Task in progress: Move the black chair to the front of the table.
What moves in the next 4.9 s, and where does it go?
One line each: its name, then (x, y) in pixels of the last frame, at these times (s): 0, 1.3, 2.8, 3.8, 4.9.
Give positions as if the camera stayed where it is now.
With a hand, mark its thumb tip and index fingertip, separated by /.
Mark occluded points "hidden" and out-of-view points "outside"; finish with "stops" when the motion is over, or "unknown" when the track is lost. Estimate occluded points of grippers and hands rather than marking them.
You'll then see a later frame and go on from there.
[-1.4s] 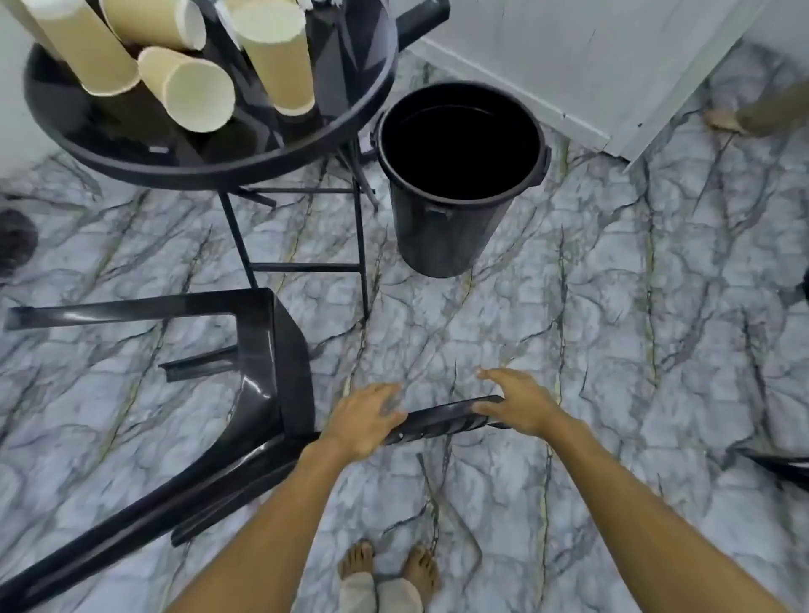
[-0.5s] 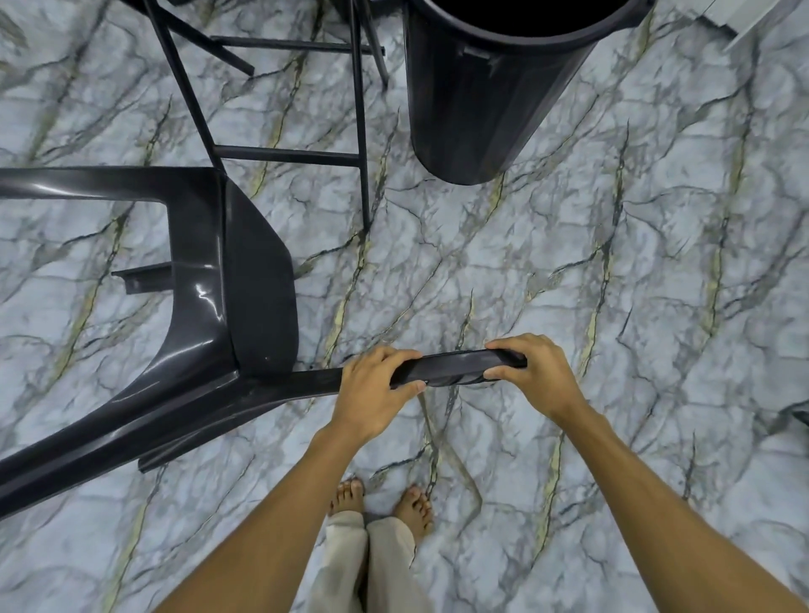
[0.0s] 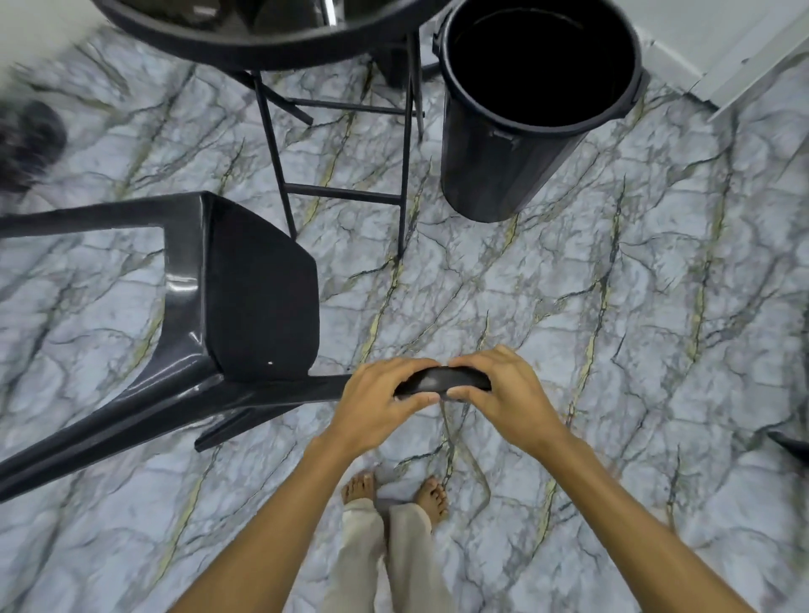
black plastic chair: (253, 348) outside outside outside outside
left hand: (440, 391)/(438, 364) outside unknown
right hand: (447, 388)/(445, 362) outside outside outside unknown

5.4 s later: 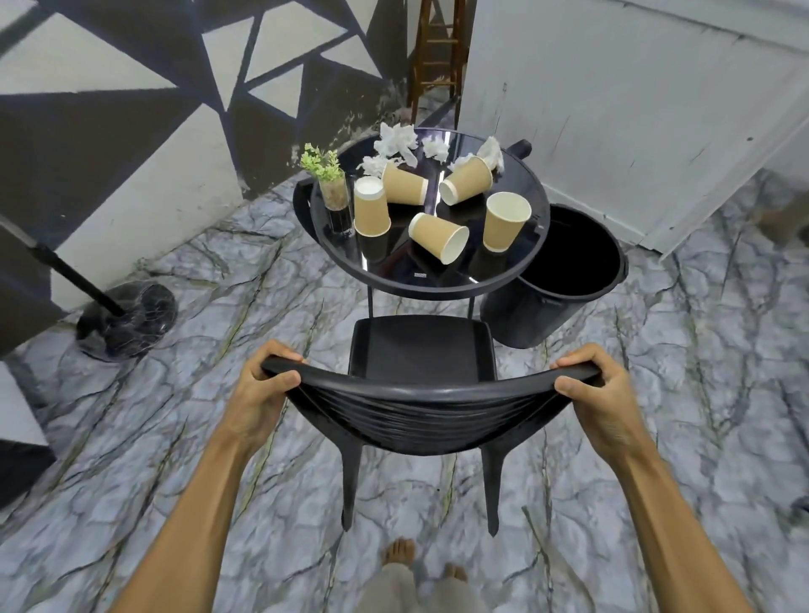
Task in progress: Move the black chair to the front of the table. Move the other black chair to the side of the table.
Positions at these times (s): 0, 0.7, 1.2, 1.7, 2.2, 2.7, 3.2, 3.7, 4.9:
black plastic chair: (422, 392) (433, 372) (436, 383) (440, 408) (444, 420) (444, 423) (440, 426) (438, 414) (438, 414)
left hand: (300, 376)/(295, 364) (338, 345)/(334, 332) (352, 379)/(341, 366) (355, 452)/(345, 427) (365, 487)/(354, 454) (364, 486)/(356, 454) (361, 483)/(354, 441) outside/(281, 594) (84, 557)/(88, 540)
right hand: (549, 384)/(563, 369) (563, 343)/(576, 330) (575, 380)/(584, 364) (598, 449)/(589, 421) (607, 478)/(595, 443) (603, 475)/(589, 446) (597, 484)/(598, 437) outside/(483, 582) (187, 503)/(206, 480)

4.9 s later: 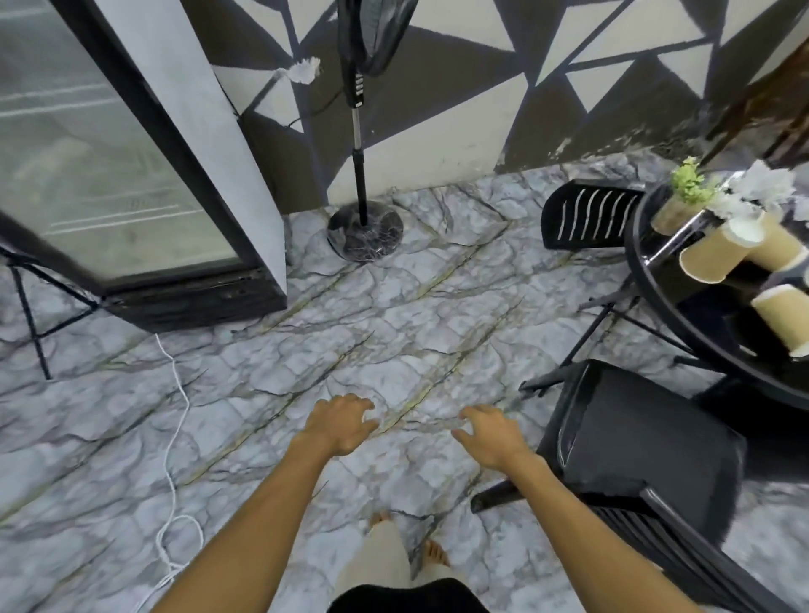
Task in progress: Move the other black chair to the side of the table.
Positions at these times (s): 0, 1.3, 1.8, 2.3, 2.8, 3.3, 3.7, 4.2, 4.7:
black plastic chair: (592, 215) (592, 215) (592, 215) (592, 215) (592, 215) (592, 215) (703, 185) (686, 214) (693, 203)
left hand: (377, 419)/(370, 404) (461, 160)/(459, 164) (508, 110)/(502, 120) (564, 74)/(558, 82) (642, 61)/(641, 71) (683, 100)/(683, 115) (664, 139)/(665, 157) (624, 168)/(618, 196) (624, 159)/(617, 182)
right hand: (454, 429)/(462, 417) (507, 179)/(509, 188) (550, 120)/(553, 130) (591, 93)/(594, 103) (644, 86)/(645, 98) (658, 113)/(658, 129) (623, 140)/(612, 153) (595, 176)/(588, 188) (605, 166)/(600, 177)

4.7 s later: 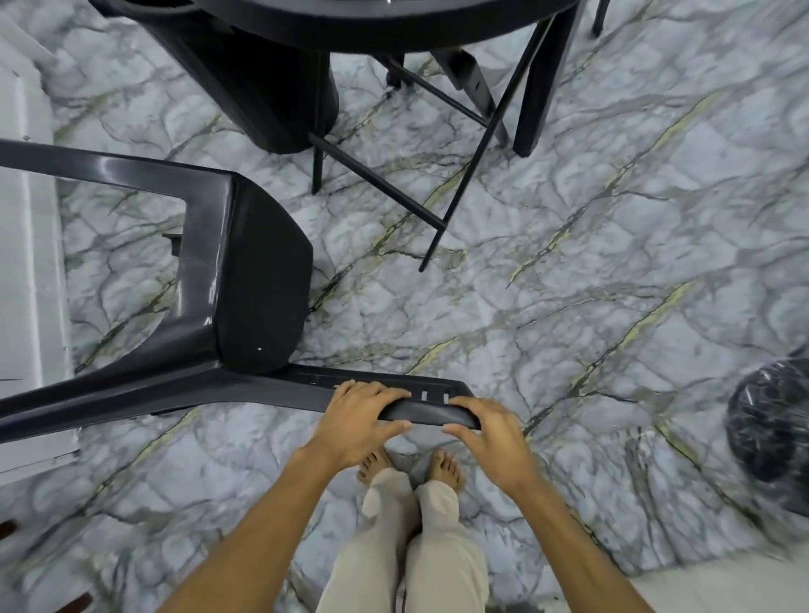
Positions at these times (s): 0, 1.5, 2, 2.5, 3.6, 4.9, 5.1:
black plastic chair: (253, 329) (42, 345) outside outside outside outside outside
left hand: (410, 420)/(407, 391) outside unknown
right hand: (443, 428)/(451, 403) outside unknown

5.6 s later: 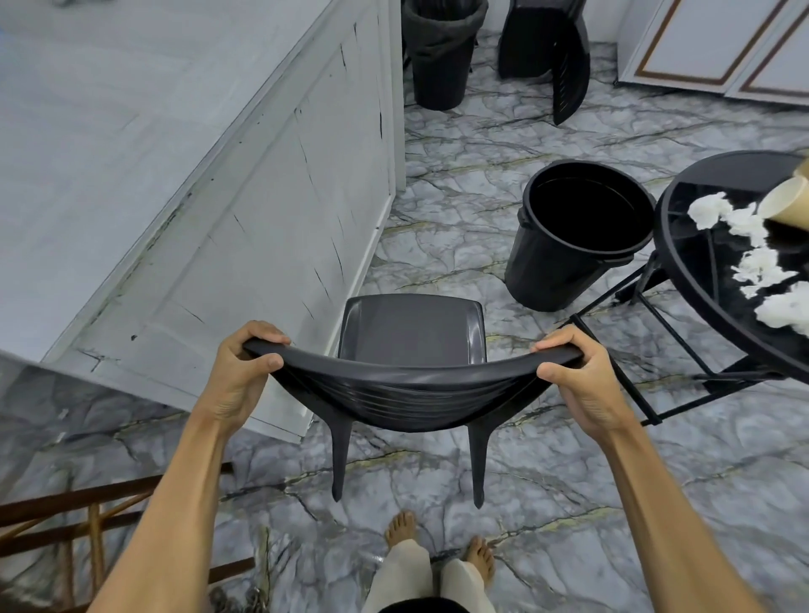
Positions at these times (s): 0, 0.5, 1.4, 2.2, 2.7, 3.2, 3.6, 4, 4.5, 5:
black plastic chair: (412, 373) (468, 376) (581, 396) (587, 377) (572, 384) (554, 395) (556, 396) (555, 396) (541, 393) (541, 393)
left hand: (285, 362)/(277, 346) (384, 318)/(378, 301) (619, 250)/(605, 243) (618, 218)/(611, 211) (568, 244)/(566, 242) (513, 284)/(518, 276) (513, 290)/(517, 286) (516, 289)/(525, 288) (509, 246)/(524, 246) (499, 189)/(511, 191)
right hand: (529, 373)/(543, 352) (649, 427)/(653, 410) outside outside (729, 449)/(758, 442) (666, 483)/(679, 481) (656, 489)/(664, 480) (654, 468)/(657, 457) (565, 312)/(578, 301) (557, 227)/(567, 234)

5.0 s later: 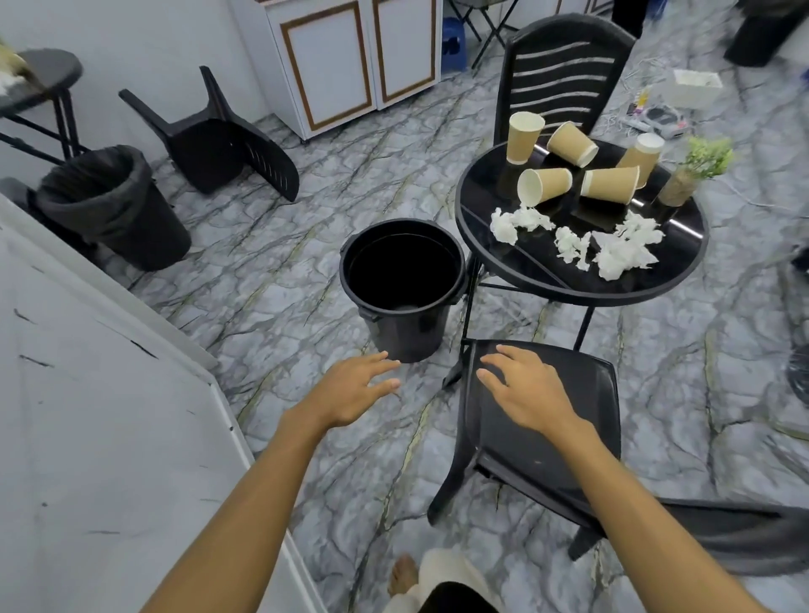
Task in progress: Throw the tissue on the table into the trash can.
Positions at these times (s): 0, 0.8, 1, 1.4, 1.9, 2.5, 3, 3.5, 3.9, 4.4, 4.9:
crumpled white tissues: (585, 245) (585, 245) (585, 245) (585, 245) (577, 245) (588, 238) (571, 250) (558, 261) (553, 252) (513, 199) (404, 179)
left hand: (397, 378)/(399, 360) (447, 254)/(452, 244) (472, 235)/(479, 220) (507, 216)/(516, 192) (534, 229)/(546, 205) (571, 227)/(584, 198) (555, 241)/(565, 218) (557, 248)/(565, 234) (556, 232)/(556, 227) (511, 176)/(508, 175) (398, 166)/(398, 158)
right hand: (482, 369)/(483, 358) (518, 274)/(520, 274) (543, 263)/(549, 262) (576, 245)/(586, 242) (582, 238)/(622, 231) (639, 213)/(659, 208) (583, 236)/(604, 227) (562, 250)/(577, 237) (562, 240)/(570, 230) (518, 185)/(525, 173) (407, 166)/(409, 156)

